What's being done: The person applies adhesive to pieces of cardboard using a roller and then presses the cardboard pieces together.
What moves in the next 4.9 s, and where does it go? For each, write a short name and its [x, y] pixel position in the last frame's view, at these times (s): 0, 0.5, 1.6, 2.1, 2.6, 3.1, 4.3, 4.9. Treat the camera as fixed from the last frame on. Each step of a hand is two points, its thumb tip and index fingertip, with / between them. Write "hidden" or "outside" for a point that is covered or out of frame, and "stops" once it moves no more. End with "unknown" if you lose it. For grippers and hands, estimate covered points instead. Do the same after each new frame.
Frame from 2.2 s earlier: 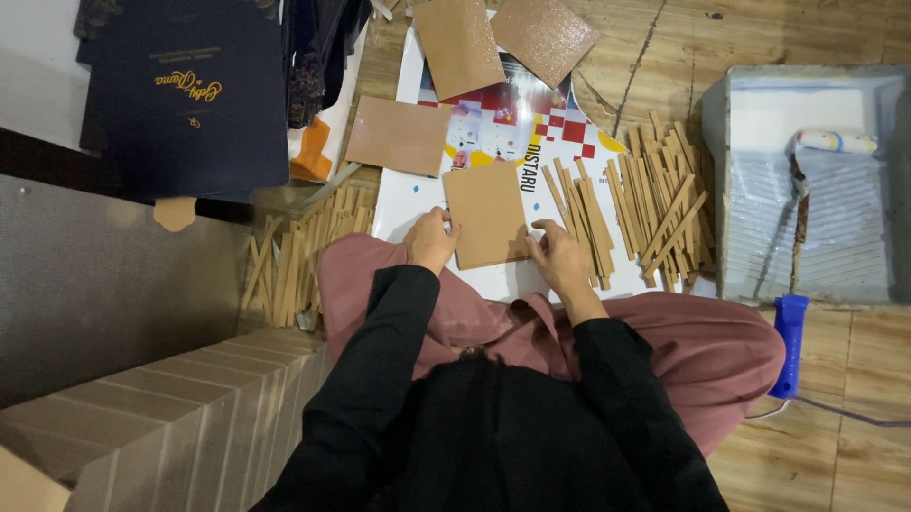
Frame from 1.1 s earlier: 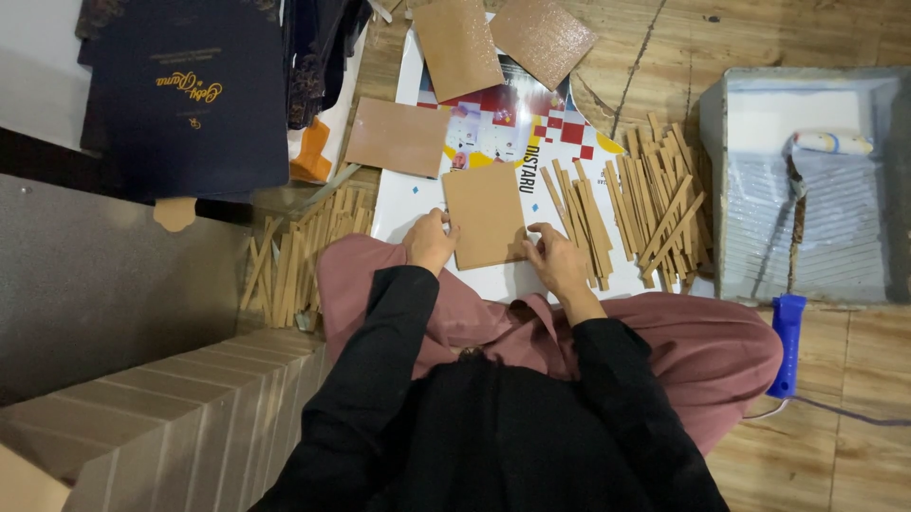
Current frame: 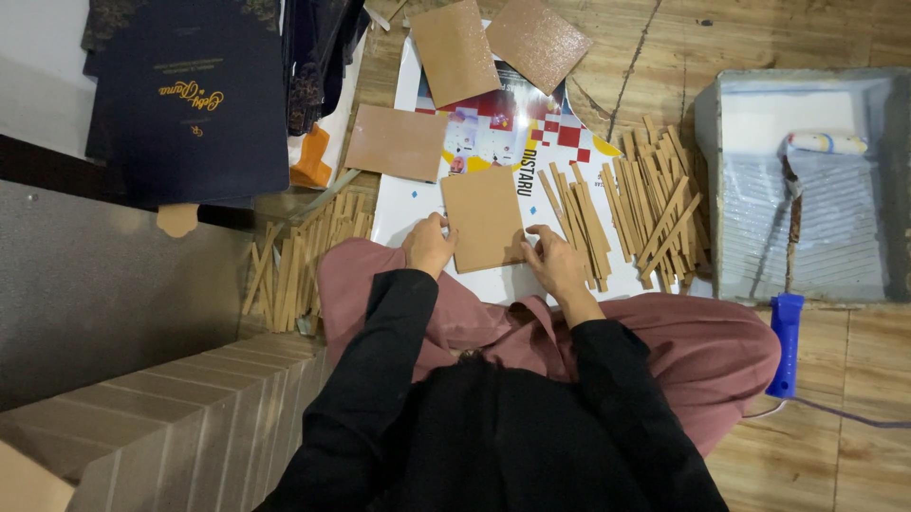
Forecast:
left hand: [454, 232]/[444, 225] [452, 227]/[444, 226] [445, 224]/[446, 232] [440, 217]/[444, 230] [442, 226]/[447, 225] [451, 230]/[449, 230] stops

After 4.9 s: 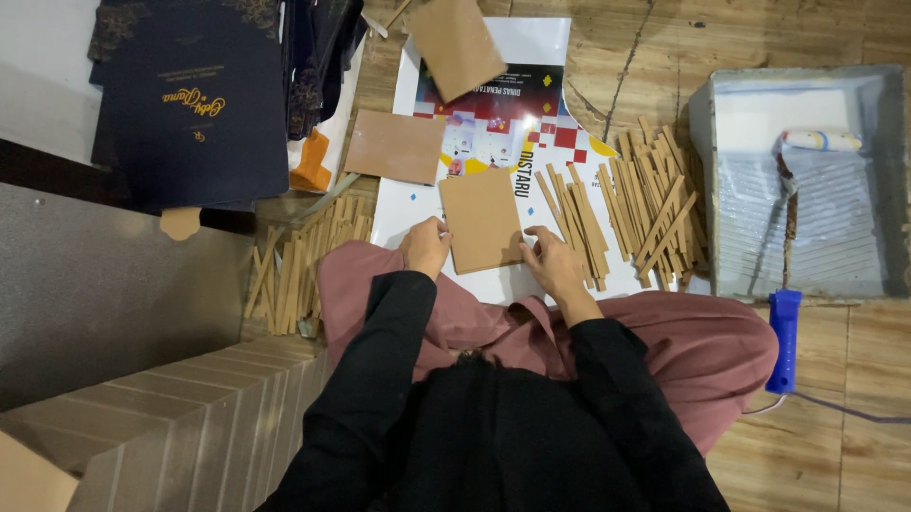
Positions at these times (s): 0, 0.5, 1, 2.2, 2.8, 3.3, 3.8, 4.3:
paint roller with blue handle: [789, 247] [789, 247] [789, 247] [789, 247] [789, 247] [811, 265] [844, 319] [854, 328]
glossy glued cardboard piece: [394, 146] [394, 146] [392, 150] [454, 28] stops
left hand: [448, 235]/[444, 231] [440, 221]/[433, 212] [407, 188]/[410, 189] [450, 162]/[441, 163] [482, 272]/[454, 216] [493, 302]/[484, 230] [488, 271]/[466, 222] [486, 264]/[461, 222]
right hand: [520, 245]/[527, 233] [522, 245]/[528, 233] [516, 250]/[522, 238] [519, 228]/[523, 220] [814, 335]/[855, 336] [792, 355]/[810, 352] [844, 428]/[880, 381] [851, 445]/[886, 389]

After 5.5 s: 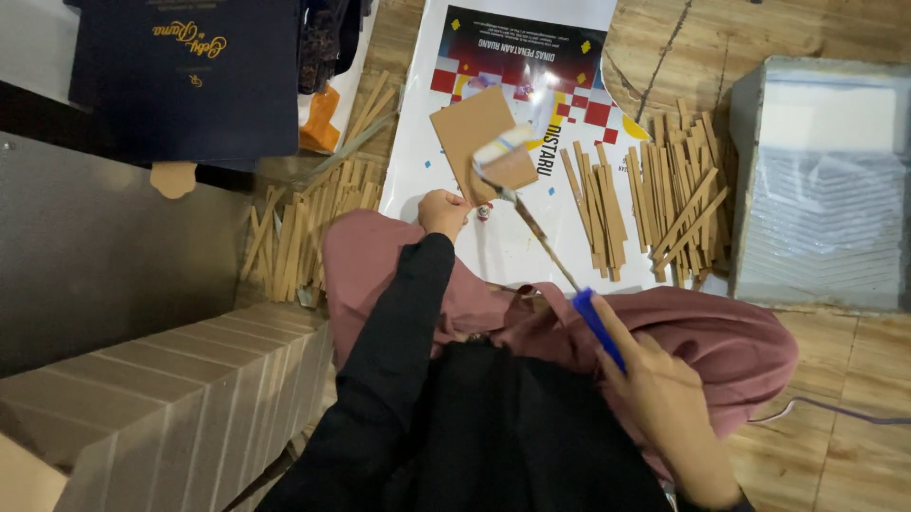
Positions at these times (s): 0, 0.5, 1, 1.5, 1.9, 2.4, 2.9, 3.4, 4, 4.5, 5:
paint roller with blue handle: [541, 239] [550, 260] [522, 190] [537, 218] [557, 265] [553, 262] [496, 192] [520, 241] [530, 268] [541, 282] [567, 268]
left hand: [465, 207]/[468, 208] [470, 211]/[470, 210] [471, 209]/[470, 208] [468, 208]/[470, 210] [472, 206]/[473, 210] [479, 200]/[473, 209] [471, 204]/[470, 209] [447, 206]/[448, 205] [408, 167]/[397, 158] [408, 166]/[400, 159] [446, 175]/[451, 175]
right hand: [592, 355]/[596, 295] [614, 389]/[610, 326] [569, 288]/[569, 236] [588, 326]/[589, 268] [611, 398]/[618, 333] [613, 396]/[611, 326] [546, 290]/[541, 237] [572, 353]/[564, 294] [592, 388]/[585, 325] [602, 408]/[599, 344] [622, 403]/[626, 336]

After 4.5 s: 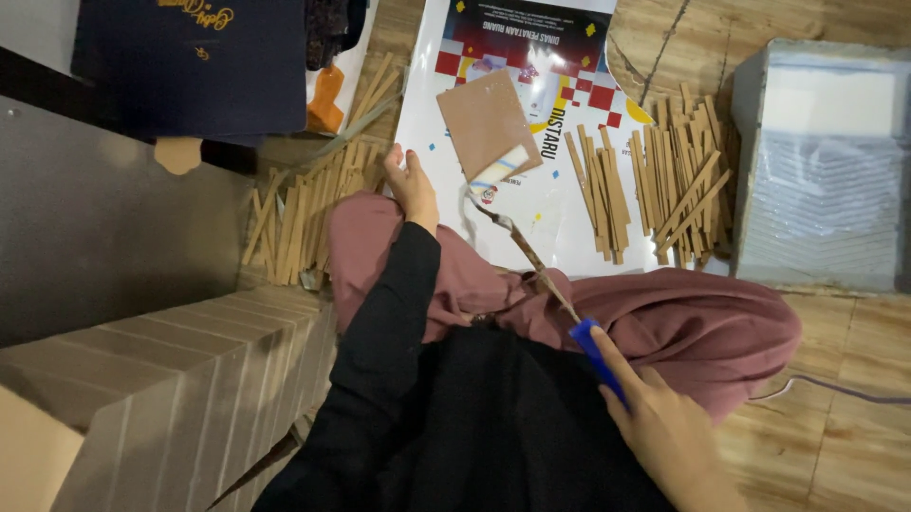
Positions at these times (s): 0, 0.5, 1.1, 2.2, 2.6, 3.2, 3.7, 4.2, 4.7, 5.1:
paint roller with blue handle: [541, 270] [567, 255] [518, 186] [820, 270] [804, 249] stops
brown cardboard piece: [488, 129] [488, 129] [484, 142] [493, 142] [489, 138] [487, 131] [487, 132] [547, 105] outside outside
brown cardboard piece: hidden hidden hidden hidden hidden hidden hidden [474, 110] [494, 132] [493, 130]
left hand: [406, 154]/[398, 147] [445, 164]/[449, 164] [455, 173]/[452, 172] [463, 169]/[463, 172] [460, 169]/[458, 172] [461, 164]/[458, 165] [458, 171]/[454, 166] [504, 149]/[502, 137] [496, 160]/[495, 152] [463, 169]/[458, 157]
right hand: [602, 394]/[599, 330] [623, 389]/[627, 322] [564, 286]/[561, 230] [789, 363]/[822, 357] [605, 181]/[598, 163] [546, 155]/[537, 151] [552, 160]/[539, 162] [603, 156]/[599, 161] [750, 62]/[737, 56] [629, 148]/[627, 139]

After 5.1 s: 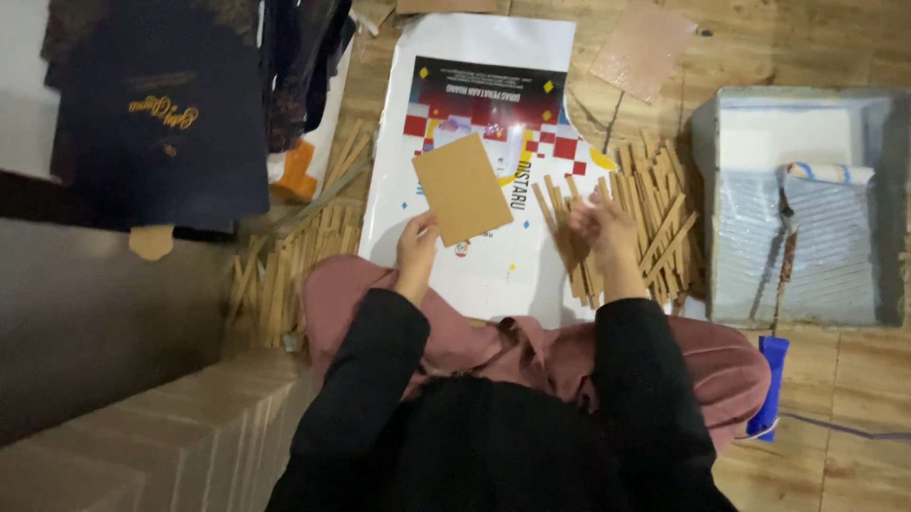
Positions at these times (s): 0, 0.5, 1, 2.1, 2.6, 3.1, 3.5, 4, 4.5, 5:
small stack of cardboard pieces: outside outside outside hidden outside outside [473, 346] [463, 224] [461, 240] [445, 231]
left hand: [436, 227]/[432, 215] [94, 305]/[48, 283] outside unknown
right hand: [592, 201]/[591, 191] [535, 254]/[526, 242] [513, 264]/[505, 255] [519, 264]/[510, 253] [517, 263]/[507, 253] [507, 256]/[497, 249] [555, 251]/[498, 269] [486, 254]/[497, 213] [479, 254]/[487, 214] [479, 235]/[486, 207]

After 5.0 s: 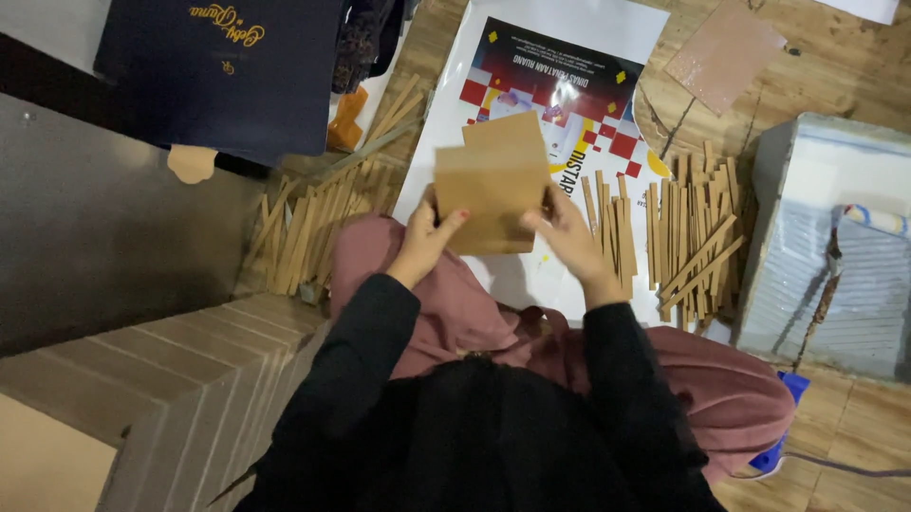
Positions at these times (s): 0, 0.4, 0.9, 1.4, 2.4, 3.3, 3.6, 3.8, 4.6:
paint roller with blue handle: [814, 324] [814, 324] [814, 324] [814, 324] [814, 324] [814, 324] [814, 324] [845, 344] [890, 380]
brown cardboard piece: [503, 129] [520, 168] [670, 91] [504, 174] [503, 166] [508, 168] stops
small stack of cardboard pieces: [491, 196] [426, 166] [489, 170] [496, 182] [502, 173] [507, 176] stops
left hand: [465, 212]/[452, 187] [403, 169]/[386, 173] [466, 161]/[453, 160] [450, 178]/[444, 172] [498, 225]/[460, 160] [504, 236]/[460, 165] [491, 218]/[473, 178] [490, 212]/[473, 177] [483, 210]/[477, 177]
right hand: [528, 207]/[538, 179] [514, 207]/[560, 186] [678, 145]/[673, 149] [545, 185]/[551, 167] [529, 223]/[549, 166] [620, 236]/[663, 198] [824, 387]/[871, 396] [786, 429]/[807, 428] [838, 474]/[867, 490]

